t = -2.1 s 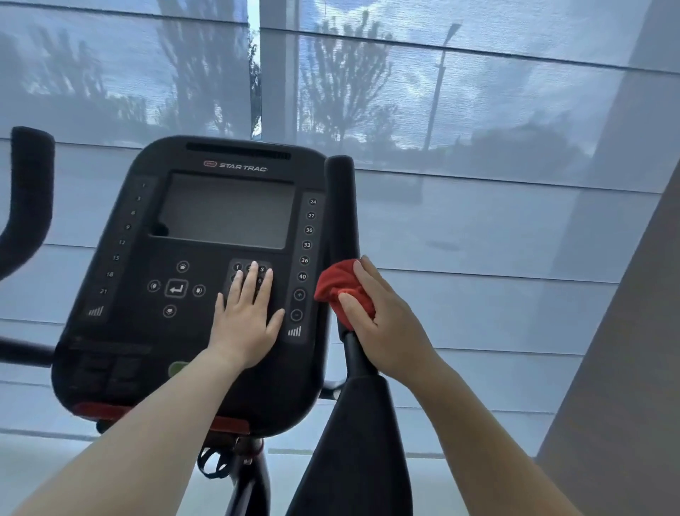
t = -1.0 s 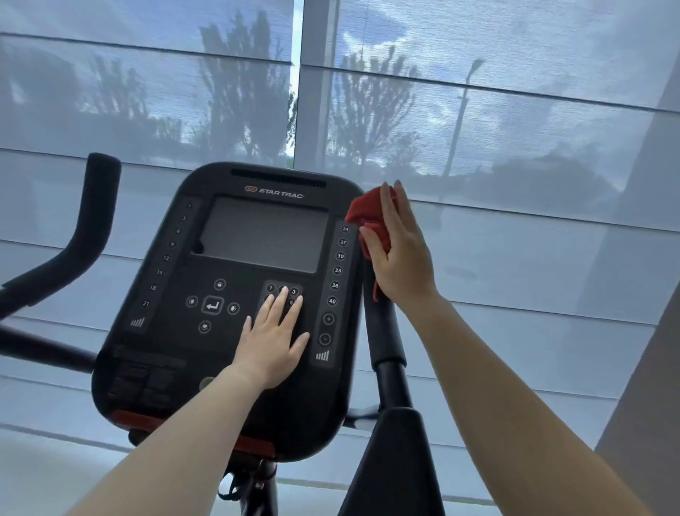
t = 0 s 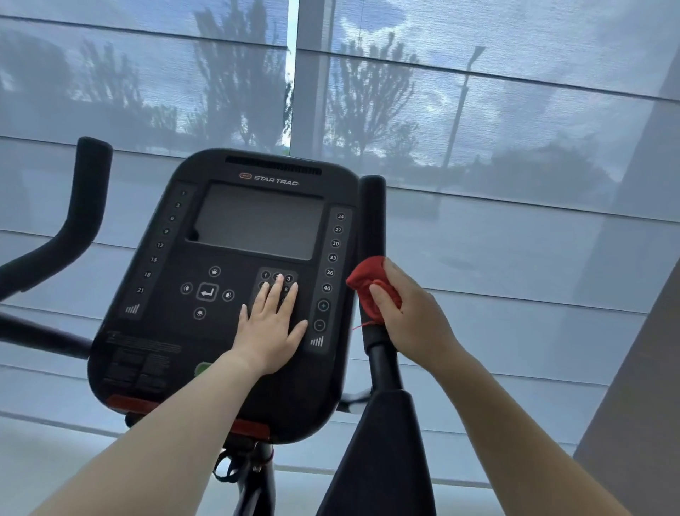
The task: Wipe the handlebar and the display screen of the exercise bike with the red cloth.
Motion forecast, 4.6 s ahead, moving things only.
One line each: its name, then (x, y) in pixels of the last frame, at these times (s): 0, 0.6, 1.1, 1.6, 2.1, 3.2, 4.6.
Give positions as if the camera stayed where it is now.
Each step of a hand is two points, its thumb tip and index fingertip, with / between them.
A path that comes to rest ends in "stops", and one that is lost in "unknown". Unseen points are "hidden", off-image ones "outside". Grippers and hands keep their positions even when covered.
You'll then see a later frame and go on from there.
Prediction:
red cloth: (371, 283) (382, 320) (349, 176) (347, 186) (359, 189) (378, 320) (359, 291)
right hand: (375, 283)/(362, 272) (384, 310)/(369, 312) (355, 165)/(353, 158) (347, 178)/(345, 176) (362, 189)/(358, 178) (381, 315)/(358, 313) (360, 303)/(339, 296)

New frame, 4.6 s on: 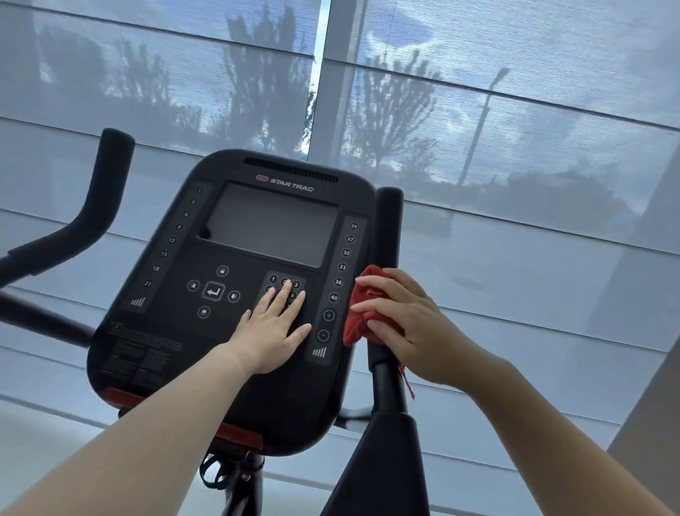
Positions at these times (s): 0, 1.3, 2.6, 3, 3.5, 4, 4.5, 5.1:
red cloth: (368, 304) (385, 272) (373, 262) (373, 283) (380, 319) (397, 365) (405, 342) (390, 342)
left hand: (307, 323)/(302, 288) (371, 247)/(377, 239) (384, 228)/(375, 224) (386, 251)/(379, 247) (380, 283)/(375, 270) (405, 329)/(388, 293) (422, 316)/(442, 288) (383, 333)/(381, 257)
right hand: (368, 317)/(347, 308) (429, 210)/(420, 184) (407, 194)/(387, 181) (409, 186)/(387, 180) (409, 193)/(391, 180) (410, 193)/(393, 182) (462, 222)/(435, 209) (425, 288)/(409, 261)

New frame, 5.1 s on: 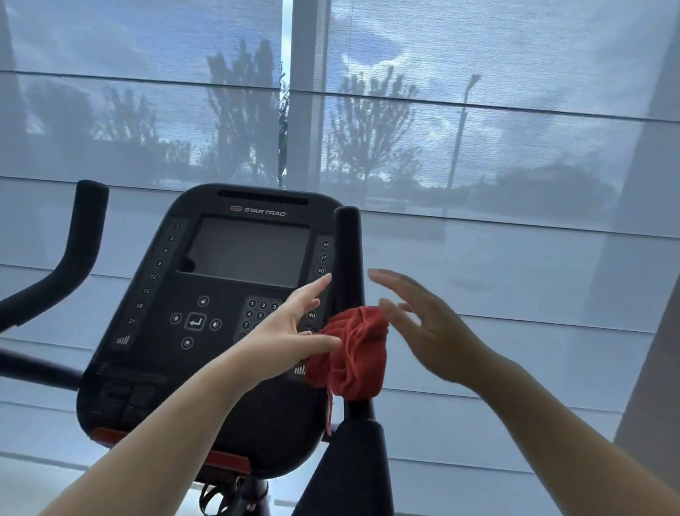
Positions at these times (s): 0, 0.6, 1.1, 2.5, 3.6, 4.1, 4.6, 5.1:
red cloth: (352, 352) (339, 375) (357, 301) (349, 275) (360, 274) (369, 342) (377, 425) (318, 471)
left hand: (342, 345)/(339, 273) (291, 356)/(286, 321) (292, 360)/(285, 325) (298, 360)/(290, 322) (300, 360)/(290, 321) (303, 362)/(291, 323) (301, 359)/(289, 315) (218, 475)/(207, 414)
right hand: (377, 298)/(364, 274) (332, 371)/(314, 334) (361, 287)/(356, 288) (350, 265)/(347, 241) (356, 247)/(362, 226) (361, 310)/(348, 319) (364, 379)/(351, 397) (291, 451)/(309, 457)

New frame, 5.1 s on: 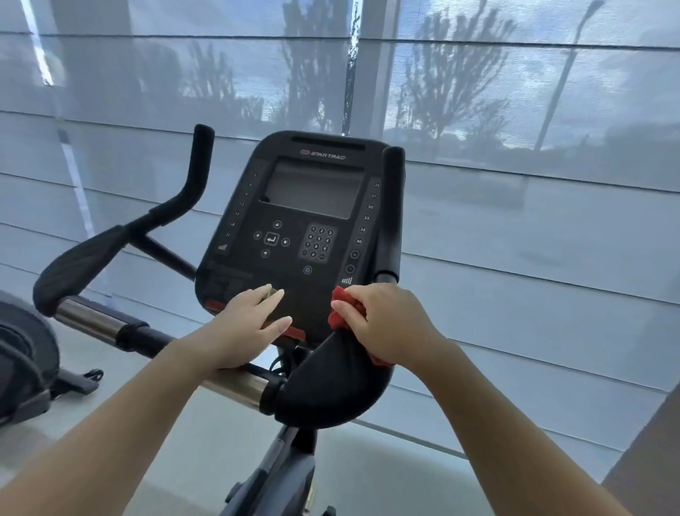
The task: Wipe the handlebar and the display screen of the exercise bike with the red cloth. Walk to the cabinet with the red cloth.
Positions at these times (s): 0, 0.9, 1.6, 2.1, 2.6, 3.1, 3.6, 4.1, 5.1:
red cloth: (351, 316) (334, 378) (342, 347) (338, 353) outside hidden hidden hidden hidden
left hand: (288, 317)/(282, 287) (280, 407)/(274, 352) (288, 328)/(288, 291) (309, 321)/(317, 285) (419, 414)/(440, 340) unknown
right hand: (334, 298)/(345, 310) (326, 376)/(314, 365) (332, 363)/(331, 306) (317, 368)/(326, 313) outside/(472, 500) unknown

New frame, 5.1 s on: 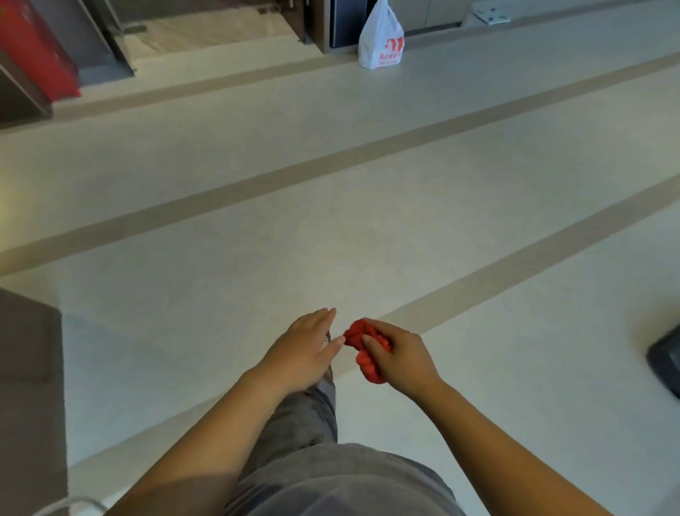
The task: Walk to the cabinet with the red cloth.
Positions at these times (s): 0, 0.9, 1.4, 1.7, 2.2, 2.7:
red cloth: (368, 348) (441, 79) (460, 11) outside outside outside
left hand: (346, 333)/(337, 301) (428, 63)/(425, 62) outside outside outside outside
right hand: (365, 335)/(351, 327) (443, 75)/(436, 79) (461, 6)/(454, 9) outside outside outside

